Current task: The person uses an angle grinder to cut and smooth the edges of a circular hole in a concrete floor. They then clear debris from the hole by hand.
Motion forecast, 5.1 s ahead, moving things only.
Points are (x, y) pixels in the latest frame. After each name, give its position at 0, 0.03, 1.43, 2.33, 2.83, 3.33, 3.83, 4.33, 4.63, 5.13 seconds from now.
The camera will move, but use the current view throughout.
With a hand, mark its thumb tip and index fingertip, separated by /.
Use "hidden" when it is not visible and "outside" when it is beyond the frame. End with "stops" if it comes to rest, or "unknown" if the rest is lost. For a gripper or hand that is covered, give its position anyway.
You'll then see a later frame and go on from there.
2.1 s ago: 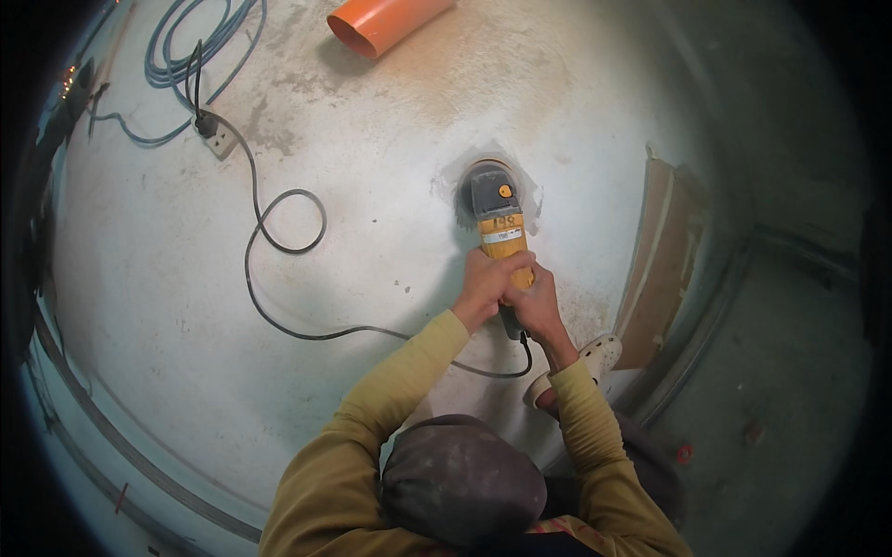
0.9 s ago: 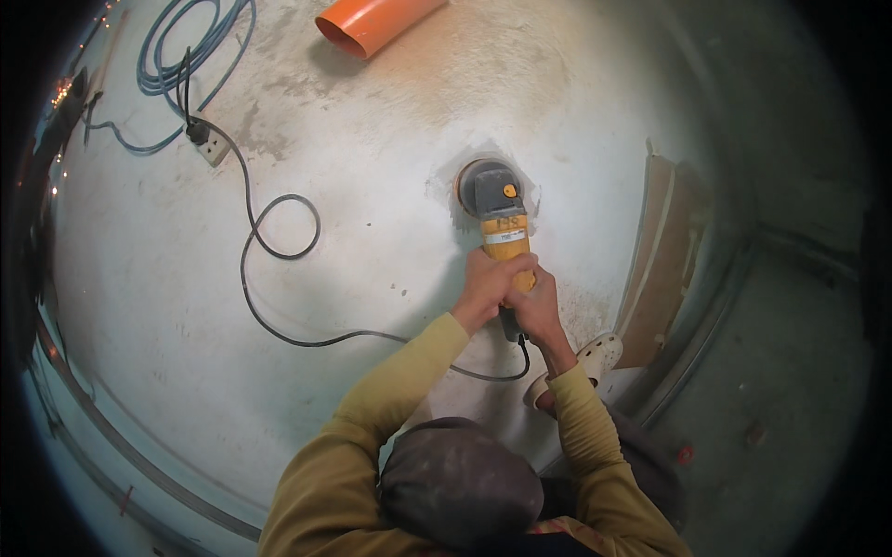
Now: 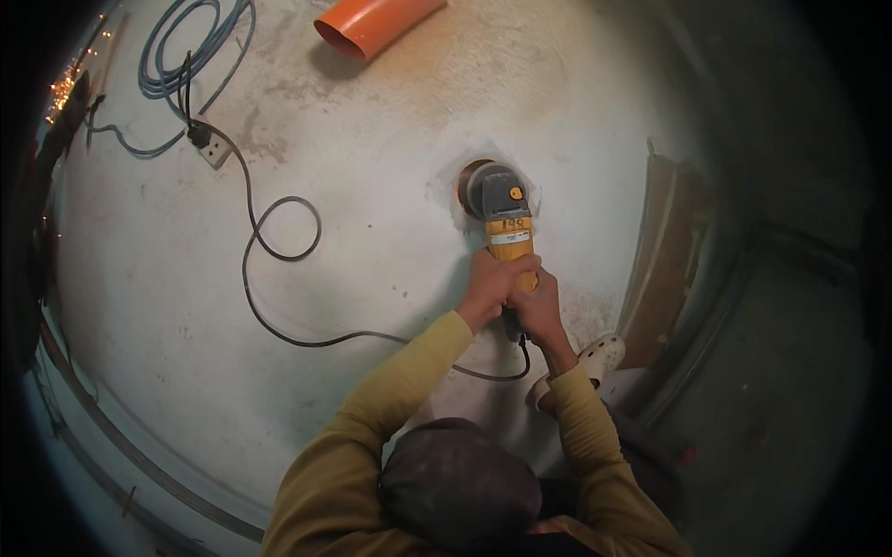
yellow angle grinder: (510, 235) (510, 236) (516, 226) (516, 227) (549, 259) (555, 257) (559, 271) (576, 292) (558, 276) (569, 259)
left hand: (535, 257)/(527, 251) (535, 258)/(527, 252) (541, 250)/(534, 244) (542, 249)/(536, 245) (574, 291)/(565, 283) (581, 282)/(574, 274) (583, 294)/(576, 284) (596, 314)/(589, 305) (585, 301)/(578, 293) (596, 284)/(588, 276)
right hand: (498, 282)/(505, 268) (499, 283)/(506, 269) (504, 272)/(512, 258) (508, 269)/(514, 253) (539, 315)/(547, 299) (541, 308)/(551, 286) (544, 317)/(554, 299) (555, 335)/(565, 316) (545, 325)/(556, 305) (557, 309)/(568, 289)

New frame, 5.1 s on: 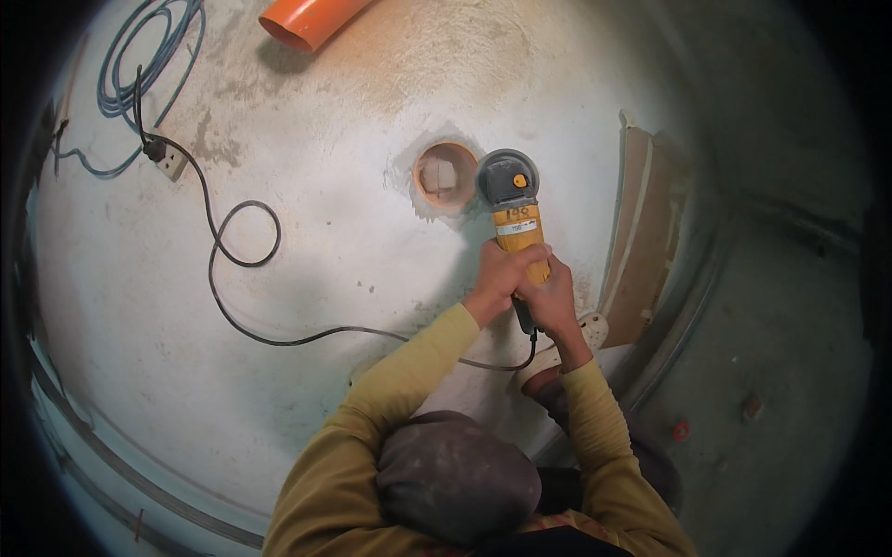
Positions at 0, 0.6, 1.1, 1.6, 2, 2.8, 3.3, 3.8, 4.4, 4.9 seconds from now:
yellow angle grinder: (519, 227) (517, 230) (500, 209) (490, 234) (470, 228) (471, 230) (502, 241) (477, 235) (496, 242) (514, 239)
left hand: (546, 248)/(539, 242) (541, 248)/(537, 239) (529, 232)/(529, 225) (520, 251)/(511, 246) (503, 242)/(496, 240) (505, 244)/(499, 242) (532, 254)/(526, 252) (509, 243)/(504, 242) (528, 252)/(521, 250) (543, 253)/(536, 249)
right hand: (510, 275)/(521, 256) (505, 273)/(520, 253) (497, 256)/(510, 231) (485, 285)/(493, 262) (474, 280)/(479, 264) (478, 283)/(481, 264) (506, 292)/(510, 274) (484, 284)/(491, 264) (504, 293)/(508, 275) (518, 287)/(524, 271)

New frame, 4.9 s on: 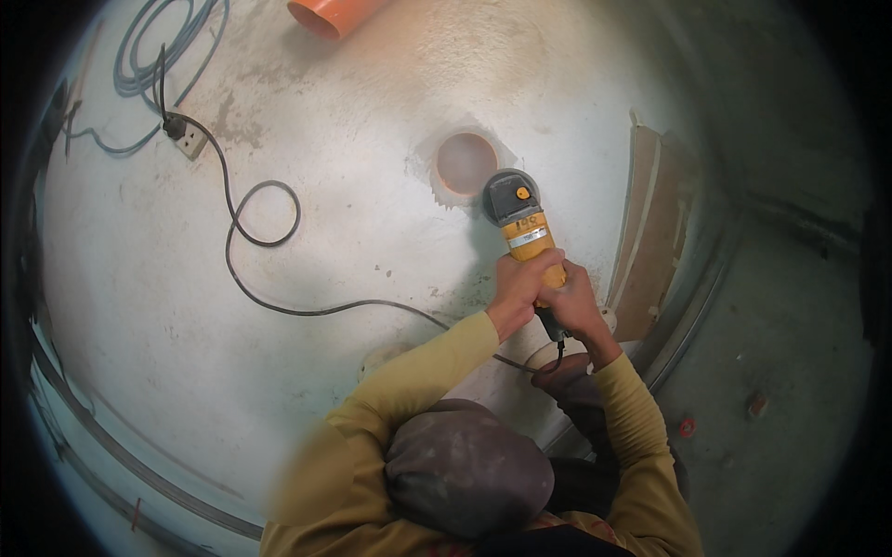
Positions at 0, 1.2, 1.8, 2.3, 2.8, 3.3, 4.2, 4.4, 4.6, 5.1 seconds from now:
yellow angle grinder: (530, 238) (380, 315) (412, 327) (354, 277) (212, 416) (239, 411) hidden hidden hidden (243, 399)
left hand: (558, 253)/(551, 249) (339, 234)/(360, 207) (437, 297)/(455, 248) (355, 289)/(362, 260) (330, 403)/(328, 390) (320, 411)/(317, 398) (424, 410)/(437, 317) (561, 435)/(602, 366) (625, 435)/(639, 376) (492, 327)/(480, 274)
right hand: (531, 286)/(537, 271) (435, 338)/(432, 328) (422, 351)/(413, 276) (378, 292)/(395, 242) (259, 391)/(237, 368) (274, 387)/(257, 374) (752, 219)/(732, 181) (602, 208)/(603, 202) (529, 165)/(536, 168) (502, 127)/(513, 132)

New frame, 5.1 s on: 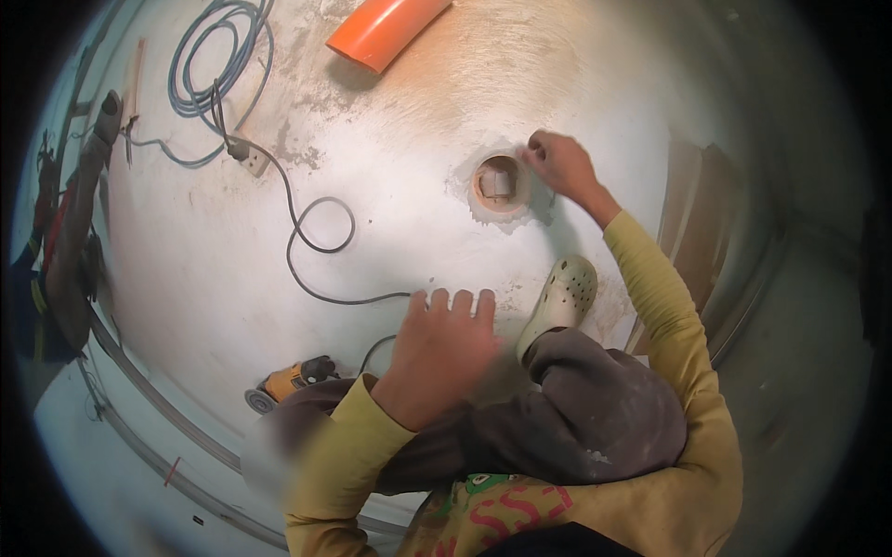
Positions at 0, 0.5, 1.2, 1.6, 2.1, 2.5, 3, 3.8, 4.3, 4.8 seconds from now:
orange pipe piece: (387, 26) (387, 26) (387, 26) (387, 26) (413, 15) (489, 12) stops
small concrete fragment: hidden hidden hidden hidden hidden hidden hidden hidden (514, 155) (462, 122)
left hand: (489, 339)/(481, 295) (494, 348)/(491, 305) (496, 362)/(490, 319) (489, 354)/(484, 310) (483, 336)/(473, 297) (488, 352)/(484, 311) (490, 364)/(486, 325) (493, 364)/(487, 326) (486, 364)/(479, 325) (490, 373)/(484, 335)
right hand: (520, 152)/(532, 154) (483, 202)/(487, 202) (480, 250)/(480, 238) (456, 6)/outside (470, 2)/(479, 15) (554, 68)/(552, 68) (491, 184)/(491, 171) (487, 178)/(482, 170) (517, 155)/(517, 149) (491, 193)/(490, 186)

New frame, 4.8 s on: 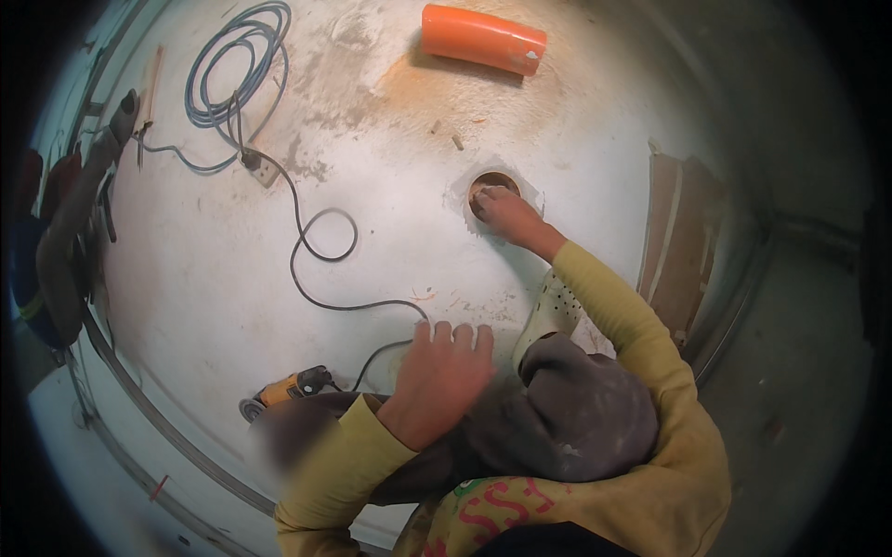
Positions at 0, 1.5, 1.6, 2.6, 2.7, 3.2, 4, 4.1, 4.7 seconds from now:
right hand: (485, 211)/(483, 206) (486, 229)/(475, 221) (490, 229)/(475, 218) (494, 234)/(490, 227) (492, 232)/(489, 229) (479, 221)/(484, 204) (465, 253)/(477, 217) (461, 247)/(477, 217) (481, 256)/(494, 226)

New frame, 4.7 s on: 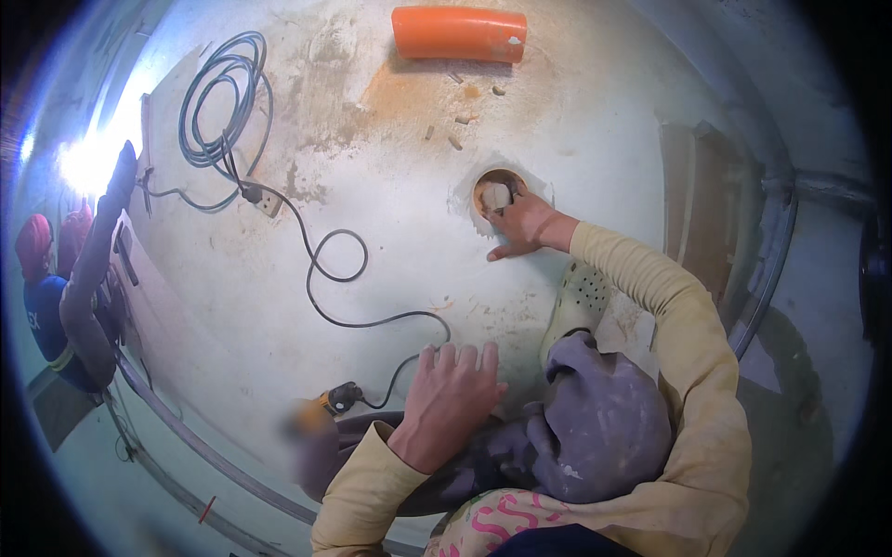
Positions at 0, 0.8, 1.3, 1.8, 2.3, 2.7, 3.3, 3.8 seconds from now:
right hand: (495, 257)/(506, 223) (507, 251)/(527, 219) (510, 243)/(532, 220) (508, 150)/(498, 142) (497, 208)/(478, 191) (501, 199)/(497, 185) (501, 211)/(499, 200) (476, 238)/(508, 219)

